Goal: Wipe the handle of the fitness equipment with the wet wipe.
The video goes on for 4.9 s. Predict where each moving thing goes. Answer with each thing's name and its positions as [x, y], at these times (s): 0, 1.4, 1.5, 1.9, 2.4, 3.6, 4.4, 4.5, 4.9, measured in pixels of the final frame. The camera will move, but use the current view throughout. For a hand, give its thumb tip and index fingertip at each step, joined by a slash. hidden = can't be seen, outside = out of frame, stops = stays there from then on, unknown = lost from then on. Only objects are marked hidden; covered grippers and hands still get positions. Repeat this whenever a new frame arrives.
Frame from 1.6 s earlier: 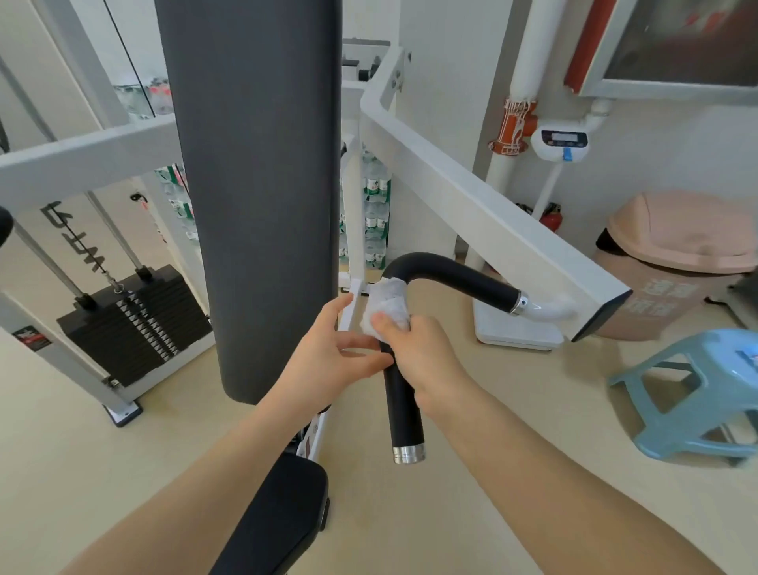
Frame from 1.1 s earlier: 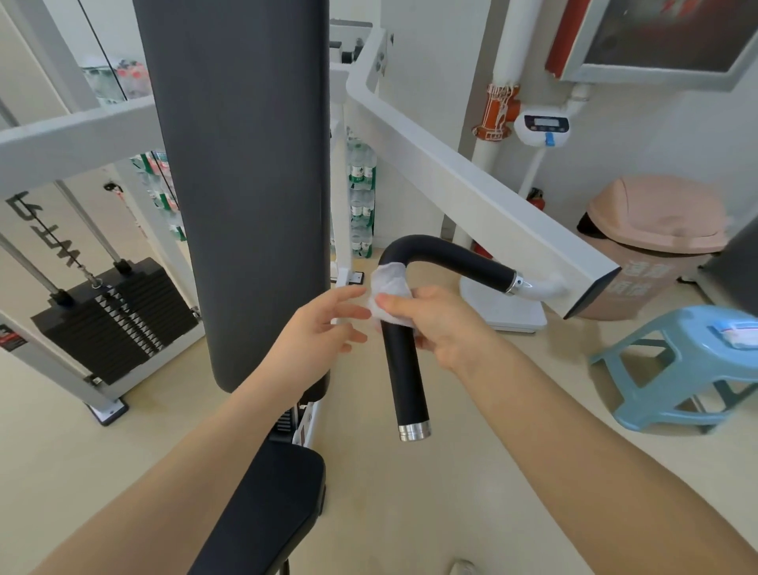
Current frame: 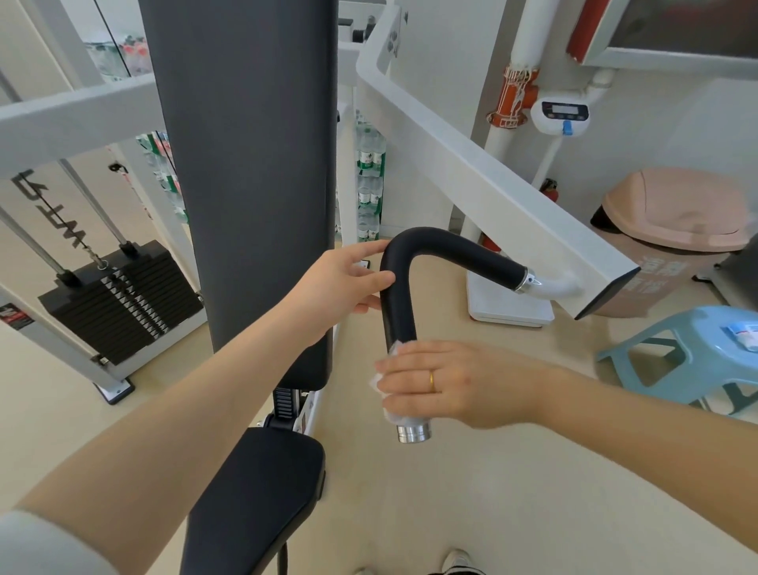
white wet wipe: [391, 382] [466, 264] [470, 265] [468, 266] [455, 259] [392, 287] [393, 360] [390, 358] [399, 371]
left hand: [393, 272]/[398, 239] [416, 262]/[405, 224] [413, 261]/[404, 224] [414, 262]/[401, 225] [417, 266]/[403, 237] [395, 299]/[385, 290] [376, 269]/[390, 259] [380, 273]/[393, 258] [391, 287]/[391, 252]
right hand: [417, 384]/[389, 391] [466, 272]/[467, 238] [472, 279]/[474, 249] [486, 297]/[483, 253] [469, 265]/[462, 244] [407, 287]/[401, 295] [376, 372]/[405, 299] [384, 366]/[402, 290] [403, 373]/[389, 316]

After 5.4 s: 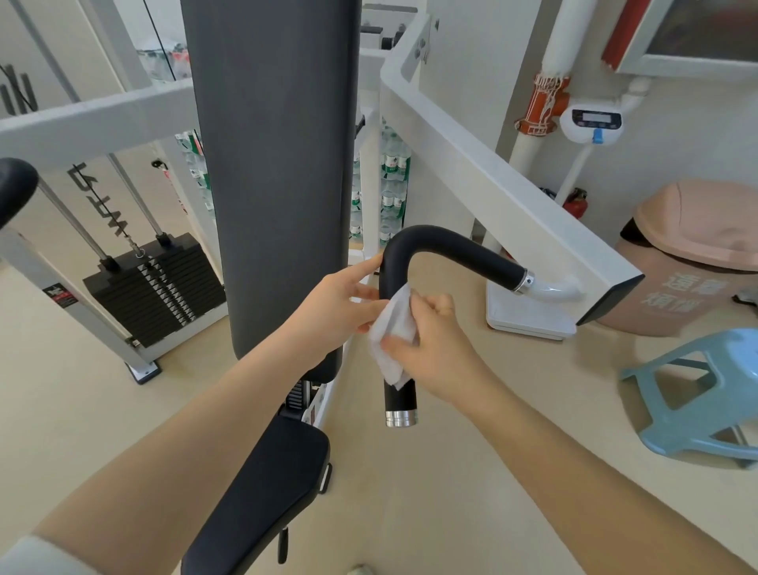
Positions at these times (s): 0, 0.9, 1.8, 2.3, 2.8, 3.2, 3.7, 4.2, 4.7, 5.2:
white wet wipe: [393, 334] [371, 385] [330, 407] outside outside outside [0, 181] [12, 178] [36, 174] [19, 168]
left hand: [398, 296]/[389, 241] [343, 302]/[355, 283] [317, 352]/[345, 353] outside outside outside outside outside outside [7, 191]/[17, 163]
right hand: [379, 329]/[398, 288] [374, 415]/[382, 398] [343, 377]/[316, 383] outside outside outside outside/[12, 167] [13, 185]/[18, 172] [19, 181]/[47, 187] [5, 175]/[26, 152]

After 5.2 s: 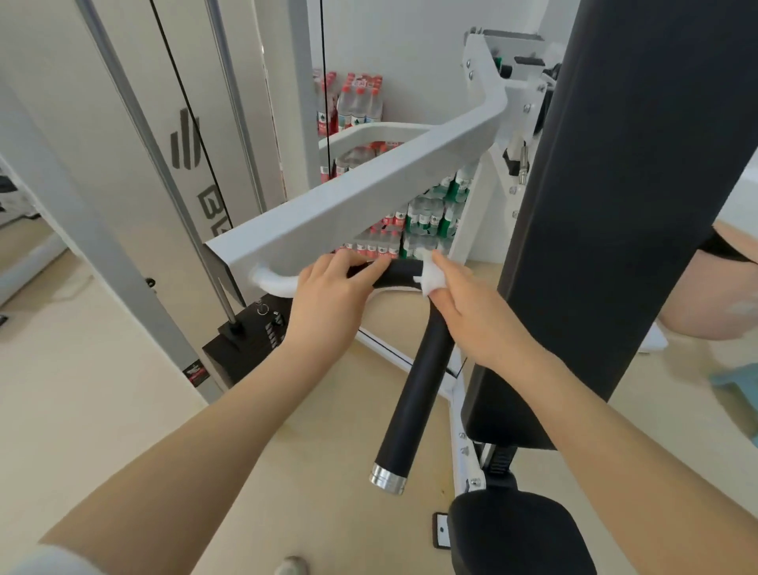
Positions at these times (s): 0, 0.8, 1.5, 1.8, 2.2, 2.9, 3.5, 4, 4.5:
white wet wipe: [431, 274] [462, 304] [436, 354] [443, 342] [441, 332] [416, 375] [443, 332] [448, 424] [449, 355]
left hand: [356, 294]/[377, 259] [357, 296]/[374, 255] [357, 305]/[372, 254] [380, 335]/[402, 321] [383, 375]/[406, 365] [384, 403]/[410, 398] [363, 402]/[387, 360] [415, 390]/[425, 358] [397, 343]/[410, 332]
right hand: [427, 286]/[423, 250] [452, 310]/[434, 300] [431, 317]/[453, 268] [449, 294]/[452, 245] [422, 400]/[395, 343] [422, 396]/[411, 380] [450, 364]/[438, 316] [432, 408]/[404, 387] [440, 336]/[430, 319]

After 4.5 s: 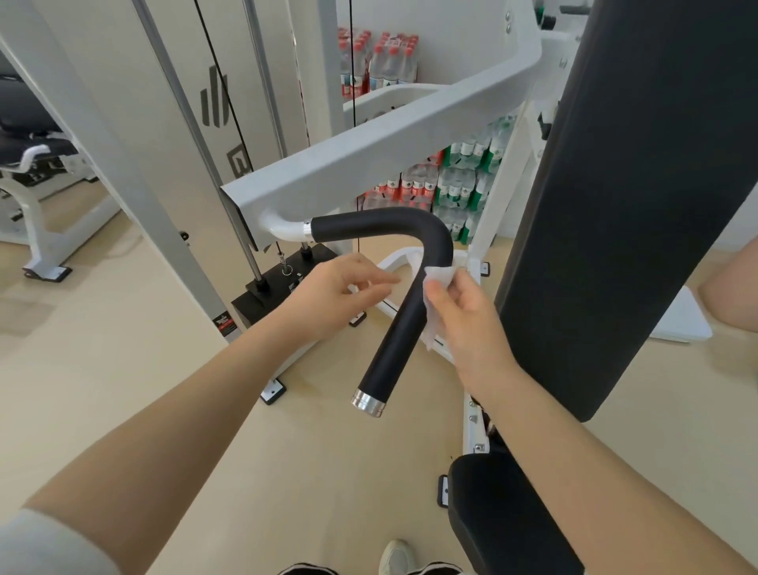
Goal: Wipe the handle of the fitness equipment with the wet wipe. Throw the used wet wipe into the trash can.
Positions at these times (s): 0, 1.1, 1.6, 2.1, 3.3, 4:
white wet wipe: [436, 299] [336, 407] outside outside outside outside
left hand: [387, 285]/[402, 276] [316, 308]/[347, 282] [662, 519]/[694, 523] outside outside outside
right hand: [427, 278]/[421, 265] [326, 379]/[343, 418] [679, 546]/[686, 516] outside outside outside

